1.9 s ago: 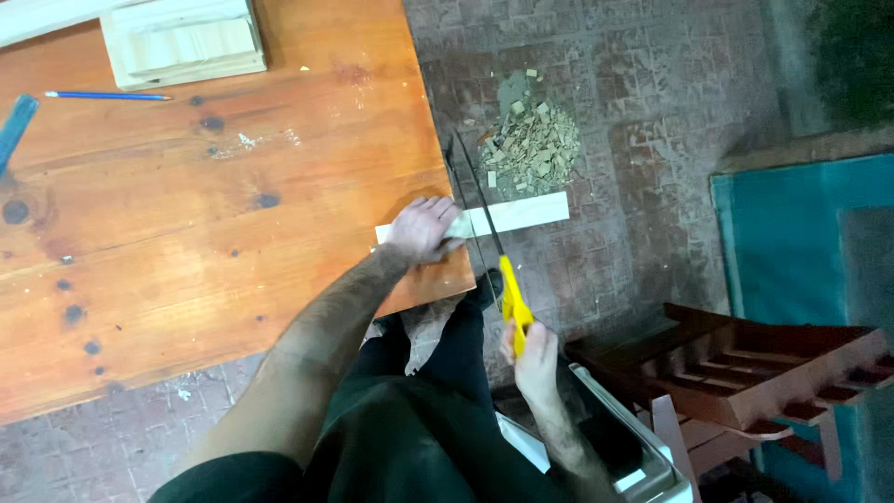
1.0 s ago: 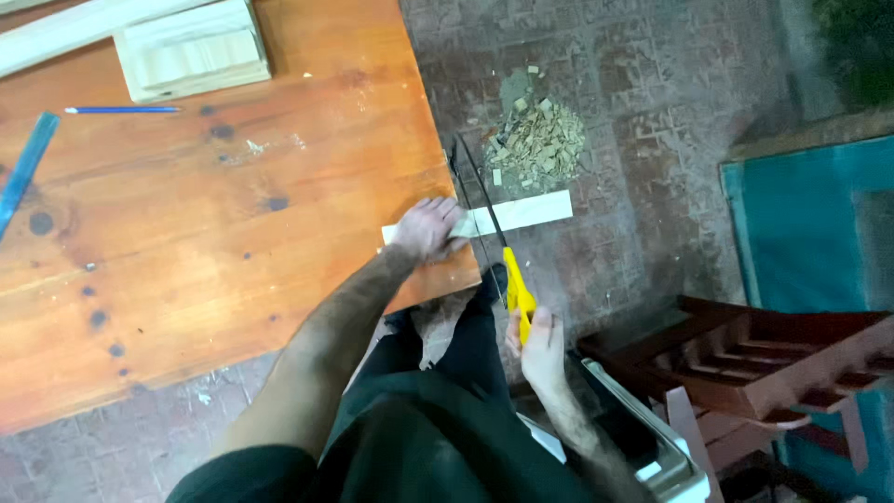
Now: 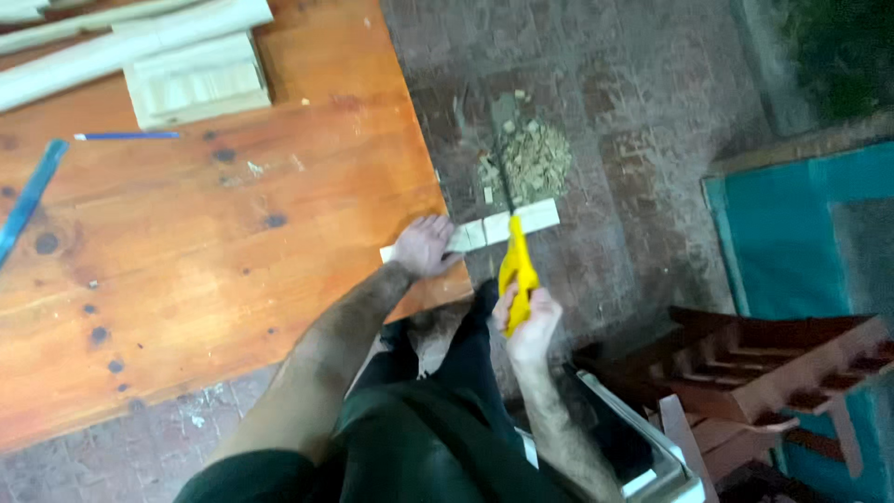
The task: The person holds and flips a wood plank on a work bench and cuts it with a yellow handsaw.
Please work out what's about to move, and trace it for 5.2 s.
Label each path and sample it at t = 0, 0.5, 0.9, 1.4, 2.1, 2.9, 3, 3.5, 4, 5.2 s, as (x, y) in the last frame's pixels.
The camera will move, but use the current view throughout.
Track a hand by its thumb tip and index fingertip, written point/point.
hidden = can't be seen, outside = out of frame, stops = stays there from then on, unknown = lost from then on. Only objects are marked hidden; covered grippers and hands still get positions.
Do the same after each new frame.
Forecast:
yellow-handled hacksaw: (513, 218) (561, 209) (557, 219) (552, 219) (545, 230) (516, 244) (516, 244) (505, 248) (498, 251) (492, 254)
short pale wood plank: (471, 235) (470, 237) (477, 219) (468, 227) (474, 207) (455, 203) (454, 201) (453, 207) (460, 217) (459, 217)
left hand: (460, 257)/(449, 234) (456, 256)/(446, 233) (454, 229)/(452, 227) (447, 244)/(445, 237) (448, 233)/(446, 217) (434, 222)/(430, 196) (435, 210)/(431, 197) (439, 235)/(432, 196) (450, 239)/(438, 210) (446, 239)/(446, 206)
right hand: (535, 286)/(508, 302) (579, 281)/(550, 295) (577, 290)/(550, 302) (575, 290)/(547, 304) (565, 295)/(542, 312) (538, 307)/(521, 323) (540, 306)/(522, 324) (534, 308)/(517, 327) (525, 311)/(507, 328) (507, 320)/(506, 335)

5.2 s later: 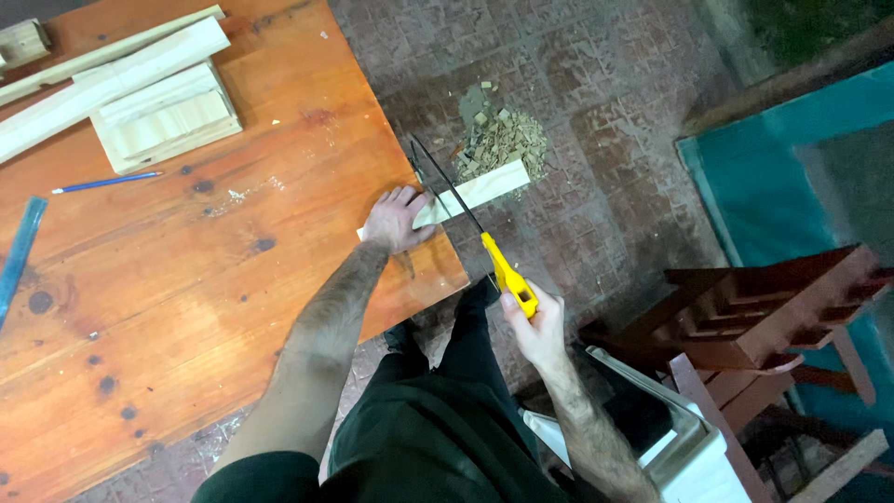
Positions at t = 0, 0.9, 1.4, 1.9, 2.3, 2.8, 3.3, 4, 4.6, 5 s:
yellow-handled hacksaw: (482, 233) (491, 225) (487, 235) (484, 234) (462, 204) (463, 185) (464, 186) (465, 232) (464, 201) (457, 191)
right hand: (507, 294)/(507, 309) (511, 287)/(513, 305) (506, 296)/(510, 310) (506, 298)/(509, 308) (492, 261)/(506, 220) (493, 226)/(494, 202) (487, 231)/(494, 204) (482, 290)/(479, 258) (487, 256)/(479, 218) (476, 242)/(468, 201)

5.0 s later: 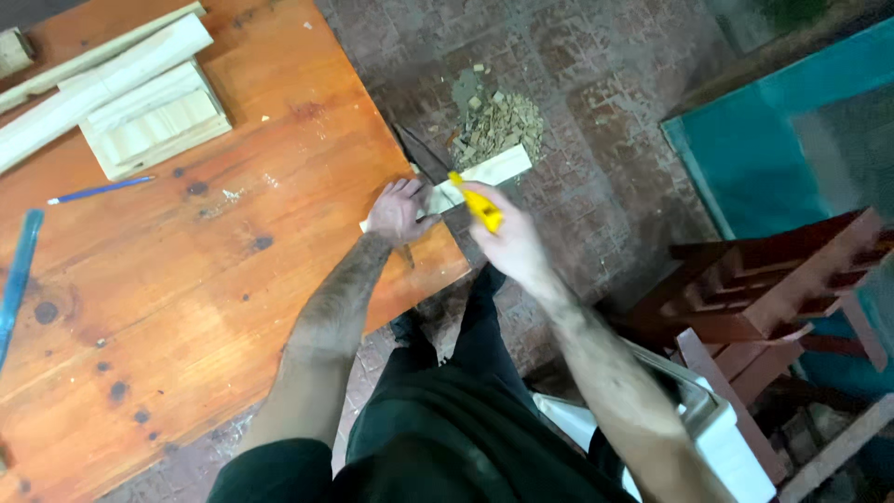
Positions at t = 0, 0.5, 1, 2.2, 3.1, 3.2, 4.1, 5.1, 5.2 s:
yellow-handled hacksaw: (451, 175) (455, 181) (447, 167) (443, 145) (456, 175) (465, 183) (439, 162) (482, 209) (466, 186)
left hand: (436, 219)/(428, 193) (439, 220)/(425, 194) (442, 216)/(430, 196) (442, 219)/(438, 190) (448, 224)/(429, 202) (448, 226)/(431, 202) (448, 234)/(432, 207) stops
right hand: (473, 226)/(463, 184) (475, 222)/(474, 196) (474, 202)/(467, 188) (461, 175)/(456, 163) (488, 205)/(486, 222) (501, 208)/(501, 240) (463, 182)/(459, 209) (518, 240)/(512, 273) (501, 221)/(514, 217)

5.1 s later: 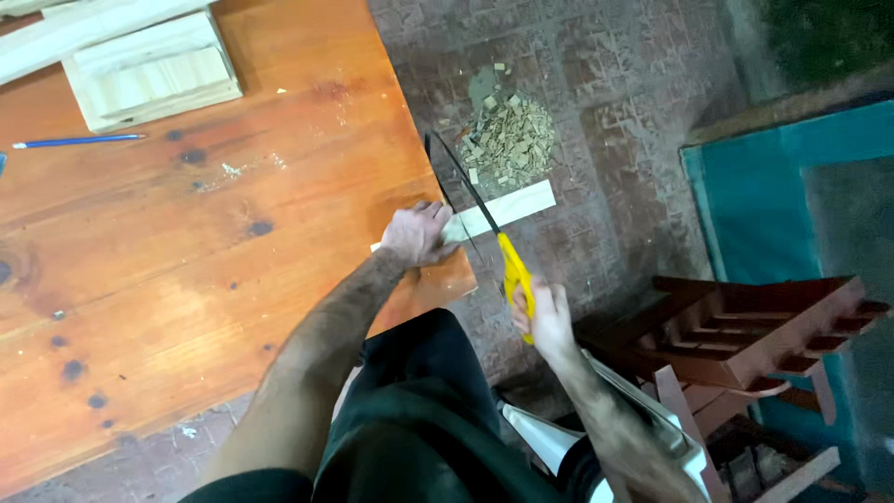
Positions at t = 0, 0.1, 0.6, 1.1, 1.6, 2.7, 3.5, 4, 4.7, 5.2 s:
yellow-handled hacksaw: (499, 233) (480, 201) (488, 206) (476, 211) (466, 182) (499, 244) (494, 263) (482, 226) (509, 266) (597, 229)
left hand: (453, 248)/(444, 220) (452, 248)/(445, 216) (455, 246)/(448, 214) (454, 249)/(444, 221) (451, 249)/(444, 217) (457, 246)/(438, 219) (454, 249)/(438, 222) (458, 256)/(446, 224) (457, 253)/(442, 225) (455, 227)/(434, 228)
right hand: (532, 272)/(519, 305) (512, 245)/(525, 241) (540, 258)/(512, 265) (498, 243)/(486, 279) (490, 217)/(494, 232) (537, 281)/(529, 318) (515, 298)/(525, 335) (500, 265)/(493, 296) (533, 332)/(529, 372) (611, 311)/(587, 343)

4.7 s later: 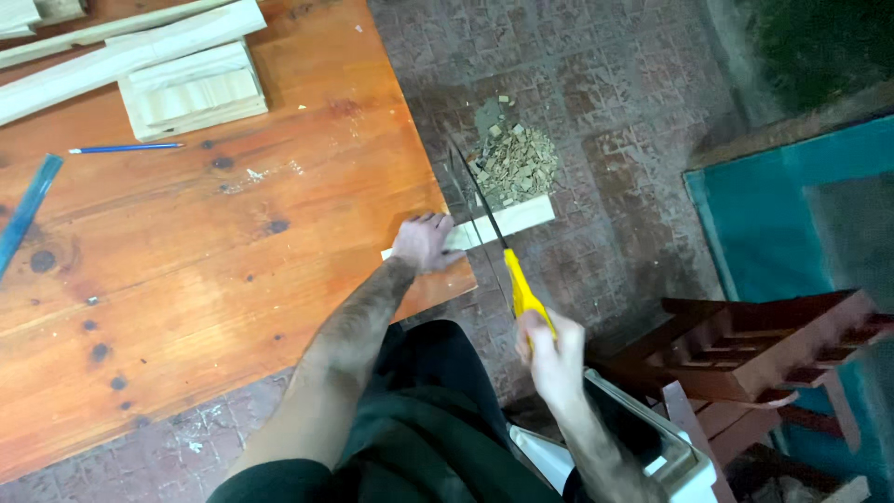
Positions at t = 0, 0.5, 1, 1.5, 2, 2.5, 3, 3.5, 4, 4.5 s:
yellow-handled hacksaw: (506, 250) (583, 211) (571, 212) (568, 216) (548, 226) (516, 231) (501, 233) (497, 240) (488, 213) (490, 208)
short pale wood plank: (469, 233) (479, 215) (473, 211) (470, 211) (466, 211) (468, 225) stops
left hand: (461, 255)/(447, 228) (459, 230)/(440, 232) (448, 224)/(437, 242) (448, 228)/(433, 244) (453, 241)/(439, 210) (460, 248)/(443, 221) (460, 248)/(449, 222) (459, 248)/(460, 215) (464, 252)/(463, 218) (464, 252)/(450, 231)
right hand: (528, 310)/(526, 349) (598, 285)/(579, 319) (586, 276)/(572, 309) (584, 282)/(570, 313) (563, 288)/(554, 318) (545, 288)/(533, 304) (532, 288)/(523, 301) (523, 297)/(522, 300) (514, 254)/(512, 241) (508, 243)/(506, 232)

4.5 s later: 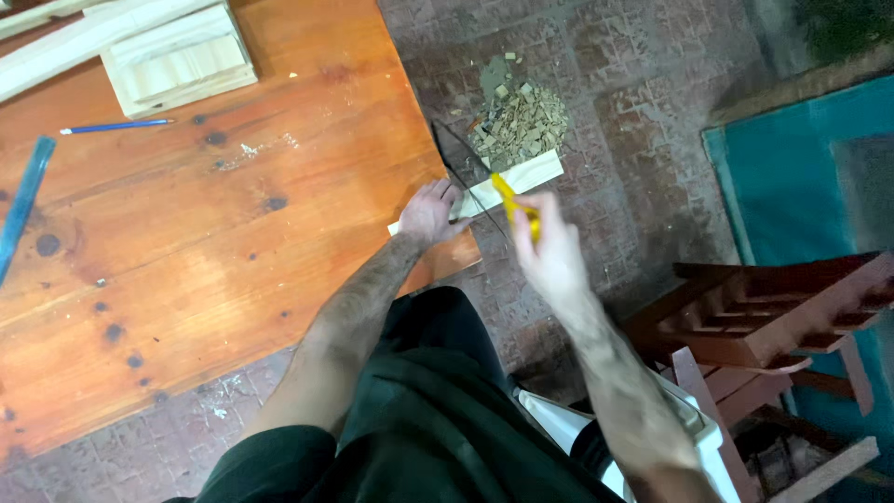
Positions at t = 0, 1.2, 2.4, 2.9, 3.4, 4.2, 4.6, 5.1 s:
yellow-handled hacksaw: (493, 176) (478, 155) (499, 174) (490, 120) (443, 107) (457, 102) (452, 107) (475, 111)
short pale wood plank: (476, 198) (476, 198) (475, 181) (470, 164) (462, 175) (463, 166) (460, 167) (466, 158)
left hand: (470, 223)/(455, 201) (463, 225)/(452, 199) (467, 206)/(453, 183) (460, 190)/(450, 160) (459, 196)/(455, 164) (461, 187)/(458, 155) (460, 187)/(457, 155) (457, 184)/(446, 154)
right hand: (513, 214)/(511, 202) (499, 185)/(502, 175) (528, 219)/(519, 198) (513, 143)/(503, 132) (455, 105)/(458, 116) (464, 111)/(466, 111) (457, 120)/(458, 121) (489, 128)/(482, 126)

